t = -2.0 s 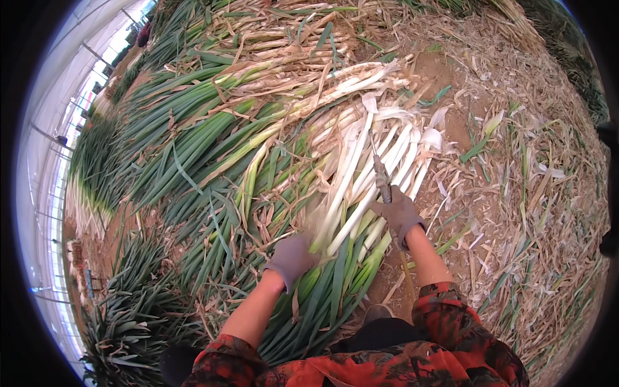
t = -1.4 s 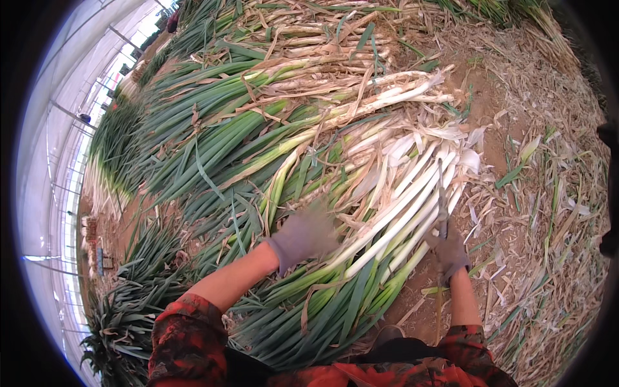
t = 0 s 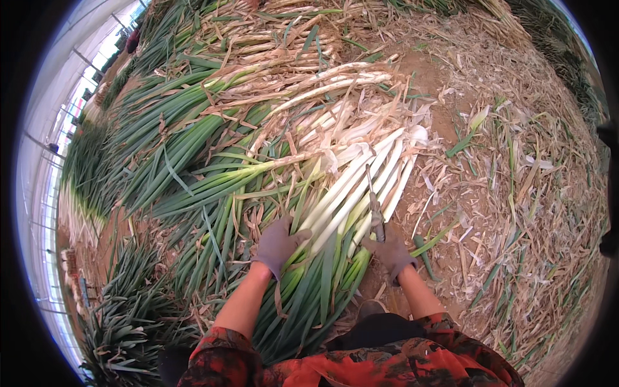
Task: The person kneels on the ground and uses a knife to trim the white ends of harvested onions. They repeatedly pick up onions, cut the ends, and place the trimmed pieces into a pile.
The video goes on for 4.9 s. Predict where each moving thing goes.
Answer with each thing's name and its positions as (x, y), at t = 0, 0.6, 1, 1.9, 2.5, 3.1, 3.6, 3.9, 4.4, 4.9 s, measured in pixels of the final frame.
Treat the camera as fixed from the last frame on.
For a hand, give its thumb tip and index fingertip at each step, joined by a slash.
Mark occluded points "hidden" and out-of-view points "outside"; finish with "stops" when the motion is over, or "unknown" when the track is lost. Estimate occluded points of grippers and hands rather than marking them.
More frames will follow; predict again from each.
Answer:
knife-like metal nozzle tool: (375, 209) (396, 200) (406, 179) (339, 265) (354, 209) (384, 165) (388, 189) (372, 198) (376, 208) (394, 206)
long green onion: (306, 229) (306, 249) (304, 242) hidden hidden hidden hidden hidden hidden hidden
long green onion: (261, 167) (261, 167) (261, 167) (287, 225) (284, 235) (305, 223) hidden hidden hidden hidden
long green onion: (239, 189) (239, 189) (239, 189) (239, 189) (239, 189) (239, 189) (239, 189) (246, 177) (274, 179) (312, 238)
left hand: (307, 232)/(296, 221) (307, 264)/(289, 258) (290, 212)/(281, 200) (285, 243)/(279, 229) (274, 233)/(271, 230) (321, 211)/(310, 203) (346, 230)/(326, 215) (252, 192)/(242, 186) (280, 177)/(273, 179) (322, 256)/(309, 234)
right hand: (364, 239)/(379, 235) (374, 228)/(393, 220) (387, 202)/(403, 194) (340, 292)/(356, 280) (346, 244)/(365, 226) (374, 193)/(389, 187) (381, 221)/(395, 206) (366, 226)/(383, 216) (368, 239)/(384, 222) (378, 243)/(392, 234)

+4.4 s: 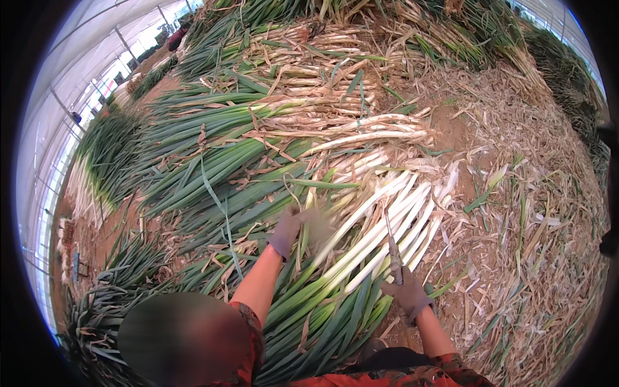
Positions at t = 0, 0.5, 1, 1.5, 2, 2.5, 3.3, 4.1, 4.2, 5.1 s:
knife-like metal nozzle tool: (395, 254) (412, 255) (400, 259) (352, 310) (406, 217) (415, 196) (422, 266) (386, 275) (386, 276) (372, 224)
long green onion: (306, 215) (334, 275) (335, 262) (325, 258) (322, 261) (355, 236) (319, 256) hidden hidden hidden
long green onion: hidden hidden hidden hidden hidden hidden (319, 190) (302, 196) (303, 199) (325, 199)
thick green onion: hidden hidden hidden hidden hidden hidden (310, 170) (319, 176) (320, 179) (314, 188)
left hand: (310, 213)/(303, 214) (340, 292)/(330, 270) (348, 263)/(339, 250) (327, 277)/(318, 258) (321, 291)/(323, 272) (372, 246)/(351, 227) (306, 210)/(289, 186) (252, 238)/(250, 221) (255, 242)/(254, 229) (319, 225)/(310, 210)
right hand: (384, 282)/(400, 268) (392, 286)/(405, 280) (379, 288)/(394, 281) (348, 337)/(364, 321) (394, 243)/(409, 237) (408, 222)/(423, 215) (406, 289)/(419, 282) (374, 304)/(391, 293) (375, 306)/(392, 295) (363, 255)/(381, 250)

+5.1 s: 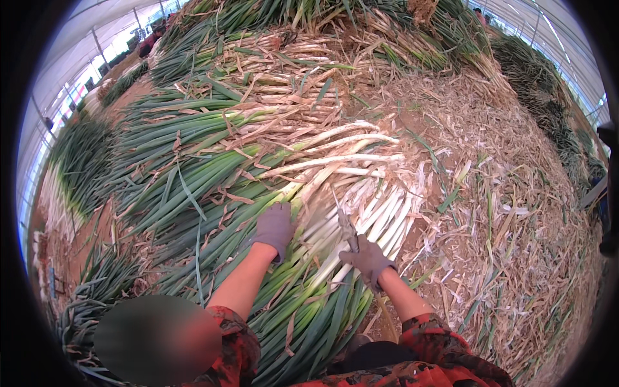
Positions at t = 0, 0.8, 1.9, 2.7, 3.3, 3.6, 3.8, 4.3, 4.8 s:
knife-like metal nozzle tool: (345, 223) (329, 309) (368, 258) (365, 259) (400, 217) (378, 238) (359, 272) (350, 262) (381, 218)
long green onion: (298, 201) (294, 255) (315, 251) (306, 264) (316, 283) (300, 280) hidden hidden hidden
thick green onion: (288, 191) (288, 190) (288, 190) (288, 190) (288, 190) (293, 191) (296, 232) (298, 254) (292, 304)
left hand: (294, 226)/(284, 212) (296, 274)/(283, 263) (312, 270)/(306, 252) (310, 276)/(301, 252) (312, 272)/(312, 254) (293, 203)/(287, 189) (294, 247)/(287, 232) (301, 267)/(288, 254) (290, 316)/(288, 300)
right hand: (340, 253)/(355, 248) (332, 332)/(346, 315) (354, 287)/(368, 280) (356, 289)/(371, 275) (382, 242)/(392, 237) (369, 267)/(383, 261) (359, 297)/(373, 286) (343, 294)/(358, 280) (371, 243)/(382, 236)

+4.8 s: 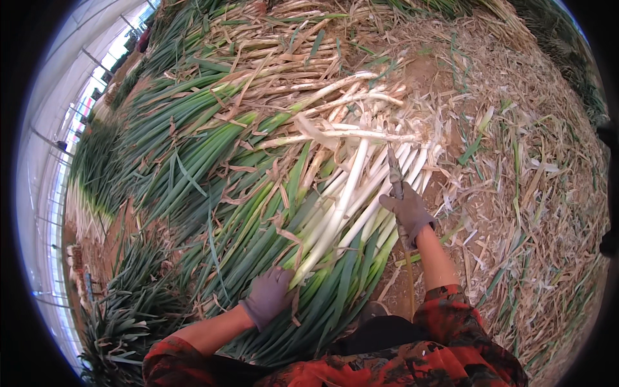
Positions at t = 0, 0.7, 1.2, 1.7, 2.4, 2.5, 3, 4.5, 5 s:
knife-like metal nozzle tool: (395, 171) (355, 283) (411, 188) (401, 189) (395, 213) (375, 235) (378, 236) (385, 210) (402, 185)
thick green onion: (302, 271) (320, 229) (327, 255) (319, 259) (319, 259) (319, 259) hidden hidden hidden
curved green onion: (259, 145) (259, 145) (259, 145) (272, 142) (339, 182) (338, 198) (323, 212) (316, 235) hidden
thick green onion: hidden hidden hidden hidden hidden (309, 184) (309, 184) (309, 169) (308, 222)
left hand: (299, 284)/(295, 267) (316, 237)/(309, 217) (316, 274)/(320, 251) (297, 161)/(295, 151) (349, 183)/(341, 178) (340, 199)/(332, 195) (322, 226)/(311, 218) (316, 181)/(306, 173) (310, 231)/(303, 219)
right hand: (384, 201)/(398, 192) (354, 307)/(373, 294) (393, 220)/(409, 213) (391, 217)/(404, 211) (379, 247)/(392, 241) (371, 260)/(385, 251) (364, 274)/(381, 264) (377, 233)/(394, 227) (392, 206)/(402, 203)

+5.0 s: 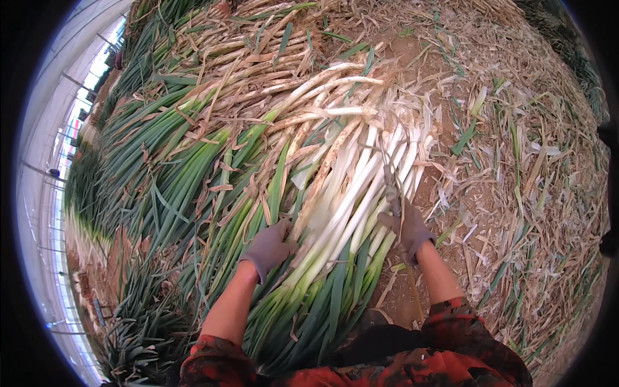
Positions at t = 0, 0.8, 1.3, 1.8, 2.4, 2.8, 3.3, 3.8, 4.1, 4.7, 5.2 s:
knife-like metal nozzle tool: (391, 186) (402, 166) (394, 188) (357, 228) (371, 206) (382, 173) (410, 158) (379, 214) (383, 212) (331, 176) (343, 270)
thick green onion: (294, 235) (284, 265) (298, 244) (293, 231) (310, 260) (311, 242) (351, 230) (320, 251) hidden hidden hidden
long green onion: hidden hidden hidden hidden hidden hidden (303, 180) (284, 194) (302, 243) (290, 240) (298, 223)
left hand: (297, 245)/(288, 232) (283, 283)/(273, 275) (304, 248)/(291, 238) (289, 248)/(281, 235) (297, 287)/(294, 262) (329, 226)/(309, 202) (373, 215)/(353, 195) (289, 206)/(279, 200) (304, 254)/(292, 244) (292, 273)/(280, 253) (304, 232)/(286, 212)
right hand: (381, 210)/(393, 203) (387, 193)/(397, 192) (374, 225)/(388, 222) (350, 267)/(370, 248) (367, 232)/(385, 218) (379, 202)/(397, 193) (400, 191)/(413, 182) (370, 253)/(389, 240) (363, 260)/(382, 248) (332, 211)/(350, 198) (343, 301)/(362, 282)

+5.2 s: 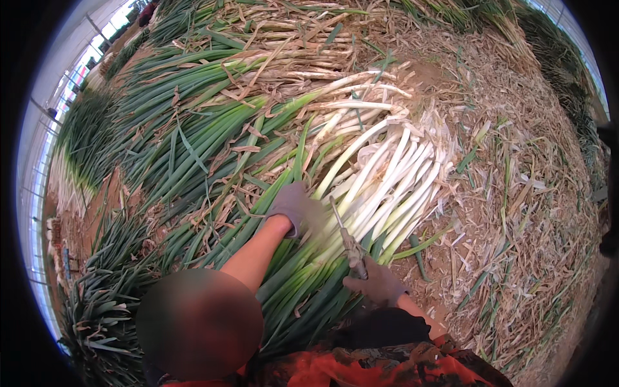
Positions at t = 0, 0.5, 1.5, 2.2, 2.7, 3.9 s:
knife-like metal nozzle tool: (351, 248) (374, 221) (394, 182) (367, 192) (365, 181) (376, 138)
long green onion: (313, 199) (315, 212) (315, 219) hidden hidden hidden
thick green onion: hidden hidden (309, 165) (319, 190) (307, 197) (305, 210)
left hand: (320, 208)/(305, 186) (315, 222)/(304, 196) (313, 170)/(303, 161) (310, 209)/(303, 207) (292, 224)/(285, 213) (292, 205)/(280, 192)
right hand: (349, 276)/(365, 264) (363, 254)/(378, 242) (384, 216)/(399, 213) (360, 224)/(375, 217) (359, 217)/(373, 214) (370, 167)/(383, 166)

